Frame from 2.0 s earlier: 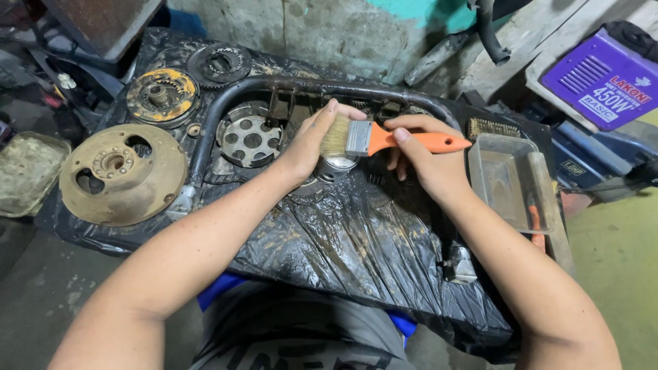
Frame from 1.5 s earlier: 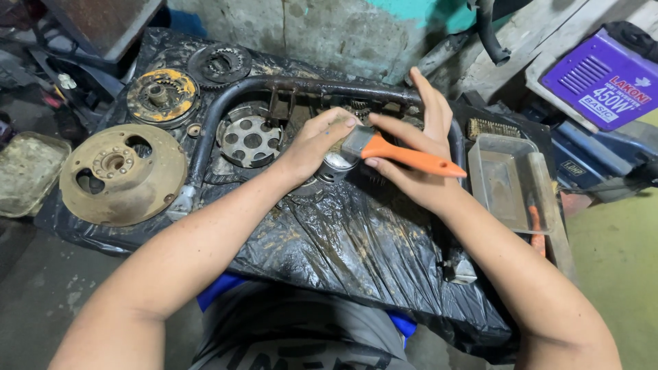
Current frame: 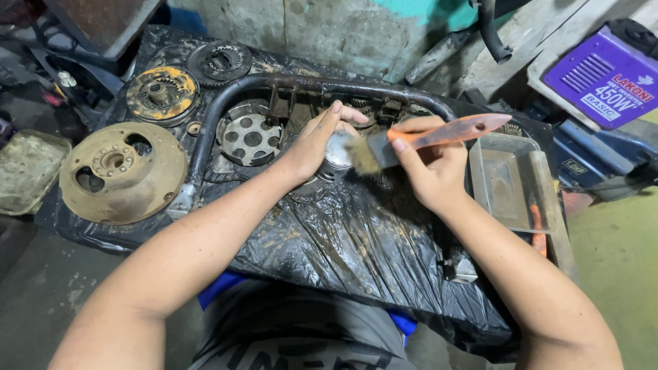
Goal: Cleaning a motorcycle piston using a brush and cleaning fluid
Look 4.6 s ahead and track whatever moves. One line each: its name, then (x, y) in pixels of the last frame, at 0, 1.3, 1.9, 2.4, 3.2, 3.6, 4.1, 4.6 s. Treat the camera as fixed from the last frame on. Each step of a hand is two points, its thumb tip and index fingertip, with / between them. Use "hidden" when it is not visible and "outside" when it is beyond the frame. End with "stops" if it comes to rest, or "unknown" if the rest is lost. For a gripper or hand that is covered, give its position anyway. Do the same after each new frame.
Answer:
orange-handled paintbrush: (419, 141) (419, 145) (411, 155) (428, 138) (419, 156) (418, 152) (402, 167) (417, 156)
left hand: (341, 106)/(369, 120) (340, 110)/(364, 113) (339, 107)/(355, 109) (339, 106)/(365, 117) (327, 101)/(363, 122) (333, 102)/(366, 126) (328, 99)/(365, 128) (334, 101)/(366, 125)
right hand: (395, 140)/(400, 130) (393, 142)/(399, 131) (390, 154)/(394, 145) (407, 130)/(411, 125) (391, 151)/(399, 143) (392, 147)/(401, 139) (377, 170)/(378, 161) (391, 153)/(394, 145)

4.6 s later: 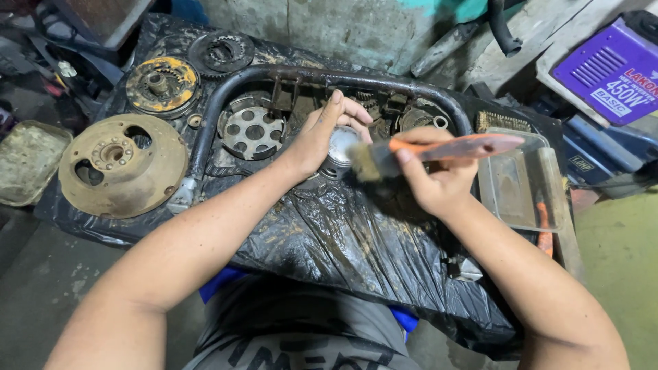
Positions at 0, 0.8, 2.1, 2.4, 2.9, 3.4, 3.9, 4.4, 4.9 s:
left hand: (338, 93)/(370, 118) (339, 94)/(368, 119) (345, 97)/(374, 118) (341, 99)/(373, 118) (377, 165)/(376, 90) (366, 162)/(375, 79) (362, 160)/(360, 73) (372, 163)/(361, 82) (366, 164)/(368, 82)
right hand: (397, 148)/(400, 140) (392, 154)/(395, 150) (390, 151)/(399, 133) (387, 160)/(392, 147) (397, 132)/(403, 120) (391, 147)/(387, 136) (390, 147)/(388, 131) (400, 134)/(390, 123) (416, 131)/(396, 129)

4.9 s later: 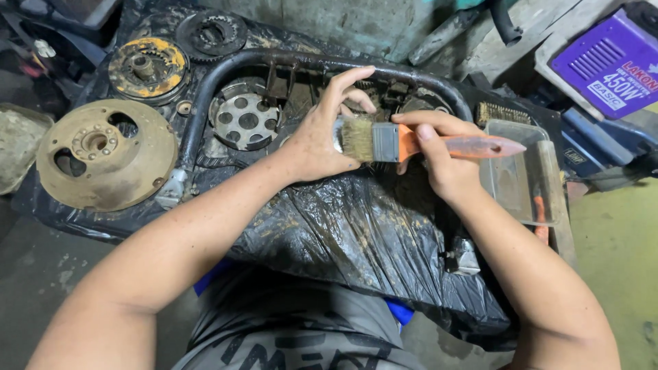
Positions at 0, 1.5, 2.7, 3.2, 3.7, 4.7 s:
orange-handled paintbrush: (422, 143) (564, 135) (456, 74) (386, 94) (388, 81) (393, 103)
silver motorcycle piston: (343, 136) (346, 137) (345, 145) (341, 150) (342, 146) (337, 148)
left hand: (364, 158)/(369, 72) (364, 153)/(381, 107) (324, 87)/(365, 87) (329, 86)/(365, 93) (335, 94)/(372, 96) (302, 76)/(360, 77)
right hand: (419, 125)/(397, 122) (551, 137)/(556, 144) (438, 84)/(437, 94) (371, 111)/(354, 99) (367, 112)/(359, 86) (358, 139)/(339, 130)

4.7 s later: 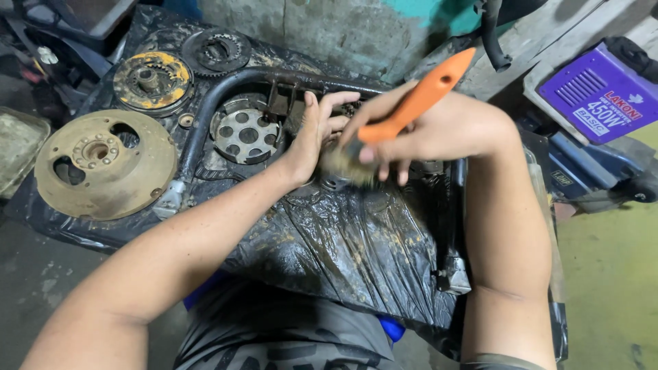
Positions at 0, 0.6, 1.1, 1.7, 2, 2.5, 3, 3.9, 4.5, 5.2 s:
orange-handled paintbrush: (393, 125) (401, 125) (469, 116) (385, 124) (390, 113) (392, 108) (401, 110) (386, 128) stops
silver motorcycle piston: (337, 164) (345, 160) (349, 158) (353, 174) (355, 162) (354, 166) (352, 171) (354, 180) stops
left hand: (307, 96)/(361, 98) (361, 154)/(367, 108) (365, 188)/(356, 147) (359, 205)/(347, 153) (362, 191)/(362, 141) (355, 201)/(358, 149) (362, 197)/(360, 154) (357, 209)/(360, 129) (361, 210)/(365, 130) (364, 211)/(359, 138)
right hand: (359, 158)/(341, 149) (368, 159)/(353, 153) (426, 138)/(411, 128) (360, 152)/(352, 141) (373, 133)/(363, 116) (373, 127)/(366, 113) (381, 129)/(370, 111) (362, 152)/(354, 147) (361, 147)/(357, 140) (376, 140)/(372, 136)

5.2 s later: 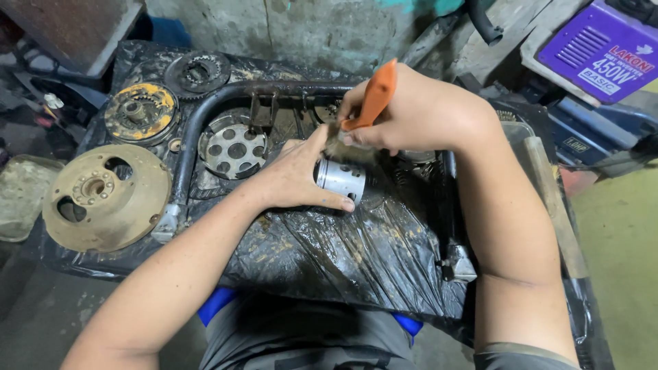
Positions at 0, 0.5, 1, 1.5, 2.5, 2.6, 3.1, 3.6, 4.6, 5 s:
orange-handled paintbrush: (360, 120) (358, 127) (358, 133) (361, 133) (358, 125) (354, 134) (366, 124) (361, 136) (360, 153) (362, 139)
left hand: (353, 210)/(341, 137) (348, 215)/(360, 173) (346, 217)/(361, 172) (347, 213)/(348, 175) (353, 199)/(342, 126) (354, 205)/(351, 130) (348, 215)/(351, 141) (347, 219)/(353, 166) (353, 216)/(352, 119) (350, 211)/(348, 122)
right hand: (350, 138)/(346, 135) (334, 152)/(333, 149) (340, 154)/(338, 154) (341, 155)/(334, 151) (343, 146)/(349, 143) (343, 160)/(333, 153) (350, 146)/(343, 141) (342, 164)/(334, 159) (346, 183)/(332, 170) (353, 163)/(346, 156)

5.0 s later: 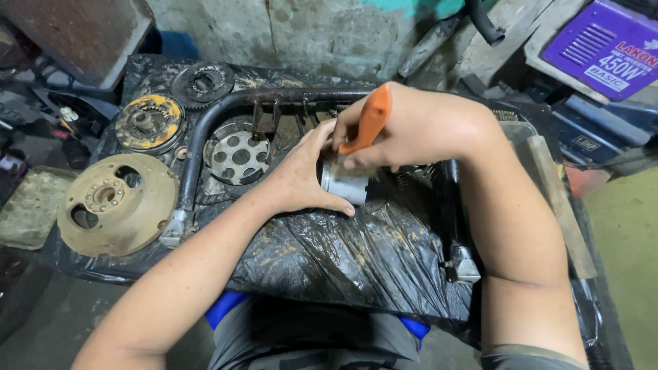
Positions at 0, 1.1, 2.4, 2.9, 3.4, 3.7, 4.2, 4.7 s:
silver motorcycle piston: (345, 184) (344, 188) (341, 201) (341, 199) (342, 192) stops
left hand: (351, 214)/(347, 126) (347, 216)/(358, 142) (339, 234)/(354, 142) (343, 229)/(348, 156) (342, 223)/(345, 133) (342, 223)/(345, 135) (345, 218)/(346, 132) (342, 227)/(347, 158)
right hand: (352, 166)/(344, 159) (338, 163)/(329, 156) (336, 183)/(327, 175) (338, 172)/(337, 168) (341, 161)/(340, 157) (340, 177)/(333, 173) (340, 161)/(336, 156) (340, 161)/(337, 159)

